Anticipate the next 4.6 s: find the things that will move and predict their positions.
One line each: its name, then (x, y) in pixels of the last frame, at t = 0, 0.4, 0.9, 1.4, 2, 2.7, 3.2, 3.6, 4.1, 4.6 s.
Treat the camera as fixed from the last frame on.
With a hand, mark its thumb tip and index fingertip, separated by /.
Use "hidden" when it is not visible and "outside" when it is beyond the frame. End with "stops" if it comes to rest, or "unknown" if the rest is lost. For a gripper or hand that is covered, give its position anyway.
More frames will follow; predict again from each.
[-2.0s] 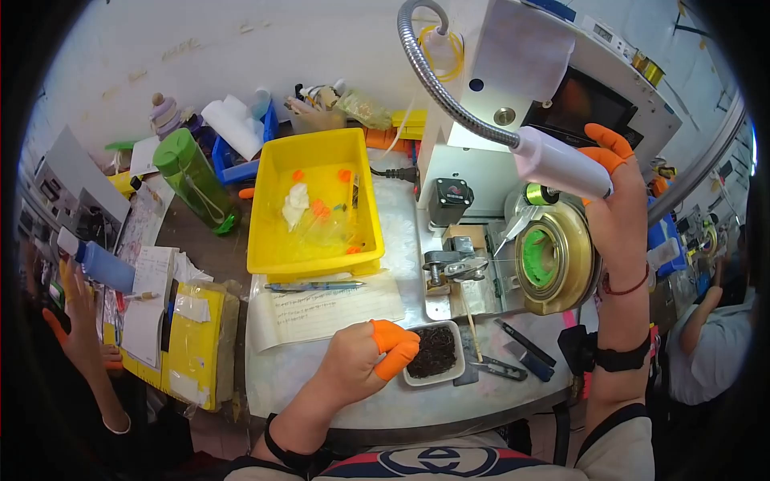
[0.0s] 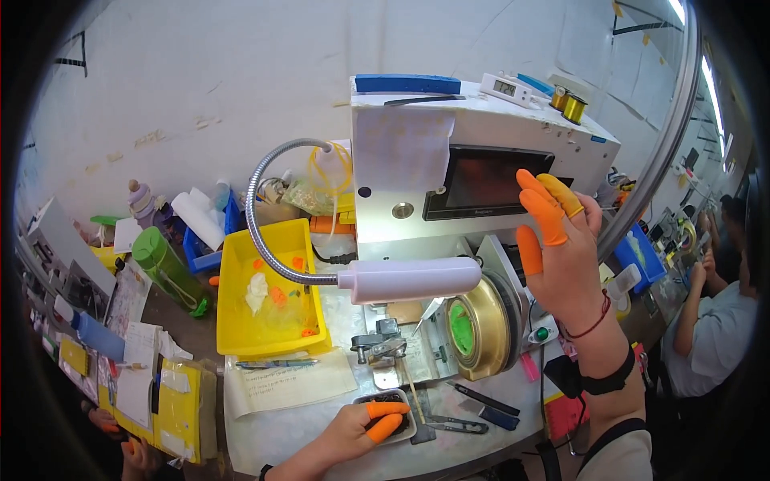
thin wire strand: hidden hidden hidden hidden (409, 405) (397, 402) (397, 407) (393, 401) stops
left hand: (397, 421)/(406, 409) (399, 430)/(408, 412) (311, 465)/(315, 441) outside/(301, 461) (396, 437)/(408, 429) (395, 443)/(409, 426) (390, 442)/(404, 430) (388, 436)/(398, 422) (383, 429)/(395, 420) (382, 429)/(394, 420)
right hand: (530, 232)/(524, 197) (531, 224)/(537, 184) (472, 34)/(483, 28) unknown

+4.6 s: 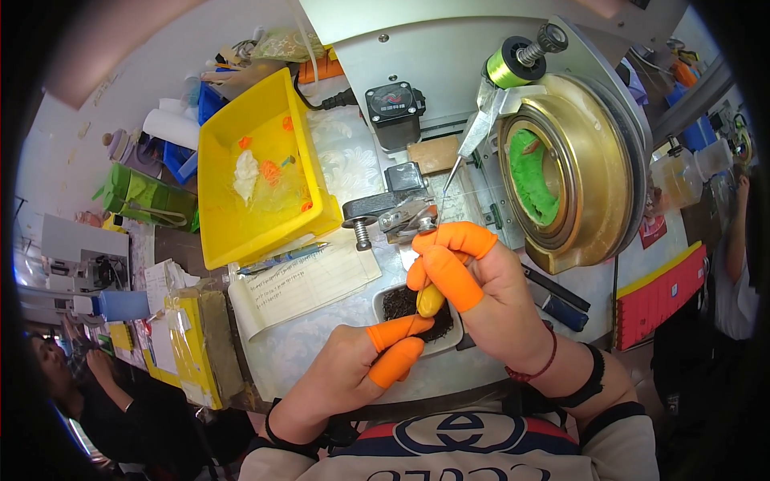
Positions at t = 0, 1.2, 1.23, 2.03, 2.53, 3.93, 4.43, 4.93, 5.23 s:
left hand: (413, 343)/(430, 326) (416, 348)/(426, 323) (418, 346)/(427, 321) (134, 358)/(107, 344) (168, 436)/(157, 434) (388, 396)/(385, 364) (398, 403)/(395, 376) (514, 379)/(521, 365) (450, 371)/(486, 344)
right hand: (434, 258)/(413, 246) (430, 257)/(414, 249) (431, 258)/(416, 248) (516, 362)/(511, 353) (487, 364)/(476, 360) (463, 357)/(512, 240) (534, 261)/(508, 229) (527, 441)/(522, 417) (580, 390)/(591, 358)

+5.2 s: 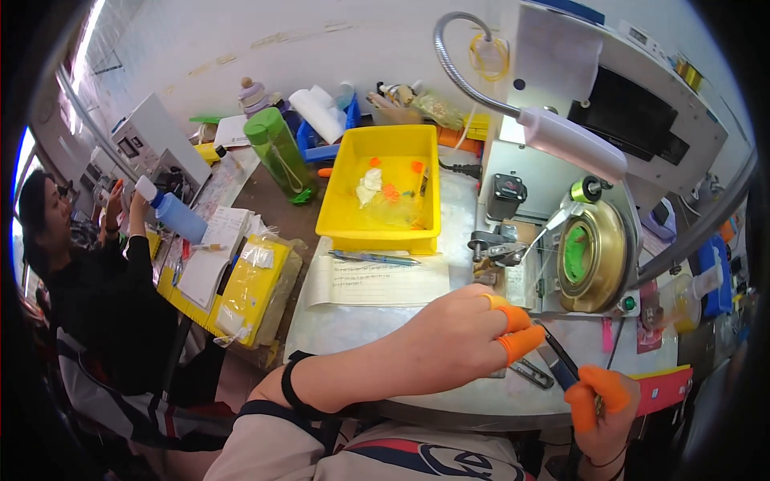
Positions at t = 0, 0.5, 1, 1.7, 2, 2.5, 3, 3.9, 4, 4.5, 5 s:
left hand: (506, 353)/(536, 337) (489, 344)/(488, 342) (509, 340)/(503, 343) (508, 338)/(501, 341) (510, 339)/(504, 340) (480, 342)/(486, 334) (483, 361)/(496, 344) (481, 474)/(469, 428) (466, 459)/(454, 417) (475, 476)/(473, 433) (403, 371)/(411, 365)
right hand: (578, 406)/(592, 374) (461, 450)/(450, 432) (457, 440)/(449, 426) (365, 465)/(333, 432) (439, 470)/(440, 465) (446, 450)/(458, 430) (444, 425)/(499, 374) (560, 454)/(529, 432) (593, 450)/(545, 432) (491, 471)/(505, 442) unknown

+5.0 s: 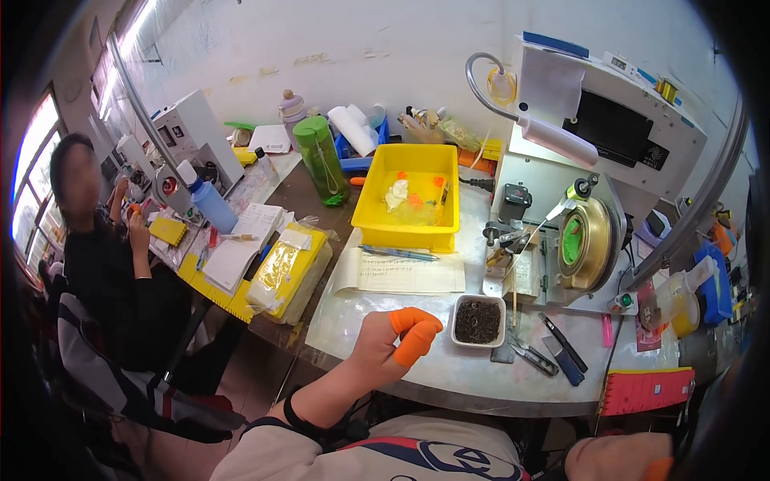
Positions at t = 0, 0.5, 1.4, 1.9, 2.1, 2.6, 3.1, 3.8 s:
left hand: (418, 330)/(425, 329) (536, 289)/(505, 230) (382, 279)/(404, 298) (410, 383)/(436, 352) (529, 389)/(505, 384) (465, 342)/(475, 332) (526, 374)/(508, 365) (454, 355)/(442, 358)

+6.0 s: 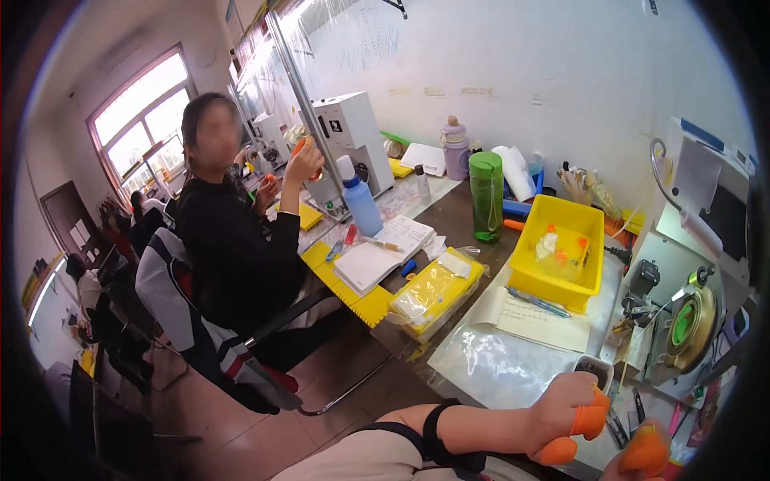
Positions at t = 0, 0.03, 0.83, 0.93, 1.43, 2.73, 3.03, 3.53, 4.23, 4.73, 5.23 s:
thin wire strand: hidden hidden hidden hidden hidden (650, 323) hidden hidden hidden (699, 341) (688, 328)
left hand: outside/(590, 445) (585, 480)/(594, 444) (537, 428)/(540, 423) (543, 442)/(549, 434) (568, 415)/(585, 406) (660, 279)/(655, 286) (638, 368)/(644, 355) (674, 350)/(678, 344) (650, 394)/(670, 385) (686, 349)/(699, 337) (672, 330)/(680, 322)
right hand: (601, 468)/(613, 462) (604, 467)/(614, 460) outside/(609, 479) outside/(603, 475) (621, 426)/(658, 380) (628, 389)/(646, 351) (669, 359)/(662, 323) (685, 365)/(675, 358) (683, 418)/(692, 395) (670, 365)/(700, 315) (691, 347)/(696, 330)

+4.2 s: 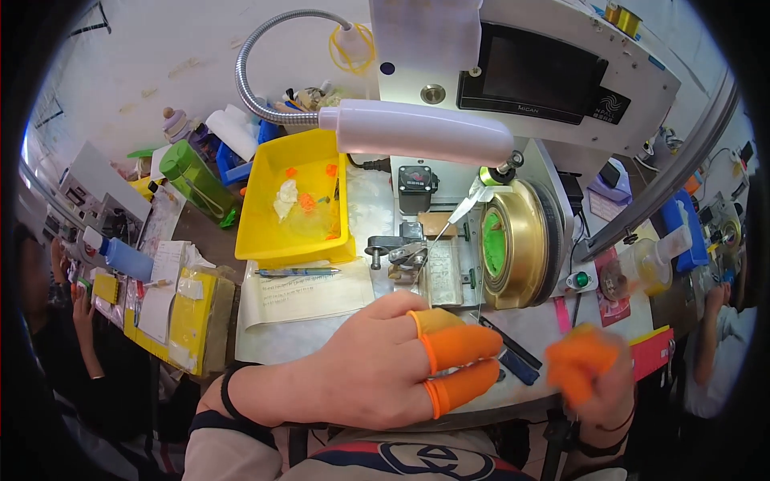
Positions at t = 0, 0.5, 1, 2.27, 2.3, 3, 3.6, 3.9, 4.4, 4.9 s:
thin wire strand: hidden (509, 315) (482, 285) (467, 308) (466, 306) (433, 273) (443, 278) (442, 279) (427, 298) (359, 378)
small green wire spool: (496, 174) (496, 174) (496, 174) (496, 174) (496, 174) (479, 170) (473, 171) (479, 170) (481, 171) (457, 180)
left hand: (452, 387)/(483, 375) (479, 337)/(499, 321) (443, 299)/(455, 285) (440, 318)/(445, 305) (440, 318)/(446, 301) (415, 316)/(414, 294) (428, 300)/(431, 294) (429, 298)/(432, 294) (419, 303)/(433, 314) (309, 408)/(324, 409)
right hand: (553, 371)/(554, 345) (467, 347)/(493, 272) (508, 302)/(502, 285) (490, 325)/(474, 304) (492, 322)/(474, 302) (519, 179)/(508, 159) (507, 174)/(497, 158) (508, 175)/(507, 170) (515, 188)/(508, 178) (494, 241)/(462, 207)

